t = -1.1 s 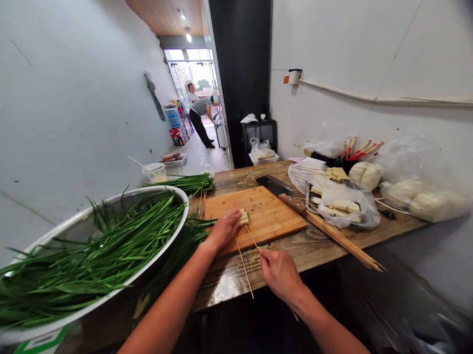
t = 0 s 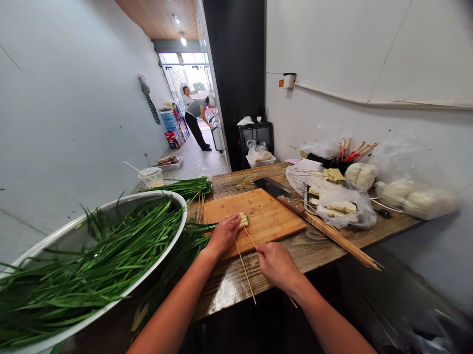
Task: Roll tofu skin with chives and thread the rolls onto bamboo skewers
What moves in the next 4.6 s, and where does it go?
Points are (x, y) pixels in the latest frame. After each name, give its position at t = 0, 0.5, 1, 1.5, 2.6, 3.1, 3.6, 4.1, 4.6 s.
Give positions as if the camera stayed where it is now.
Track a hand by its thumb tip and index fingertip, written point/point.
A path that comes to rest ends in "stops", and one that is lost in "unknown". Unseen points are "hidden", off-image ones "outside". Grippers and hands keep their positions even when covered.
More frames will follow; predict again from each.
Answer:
thin bamboo skewer: (269, 266) (265, 263) (264, 264) (261, 260) (255, 252) stops
left hand: (242, 226)/(245, 219) (242, 226)/(246, 219) (242, 226)/(246, 219) (242, 226)/(246, 219) (242, 226)/(245, 219) (242, 226)/(245, 219) (233, 242)/(232, 226) (241, 253)/(238, 232) (245, 221)/(246, 216)
right hand: (261, 254)/(255, 256) (259, 253)/(254, 257) (257, 251)/(253, 255) (255, 247)/(251, 253) (252, 245)/(249, 246) (250, 239)/(247, 241) (249, 238)/(246, 237) (255, 236)/(254, 233) (283, 202)/(283, 199)

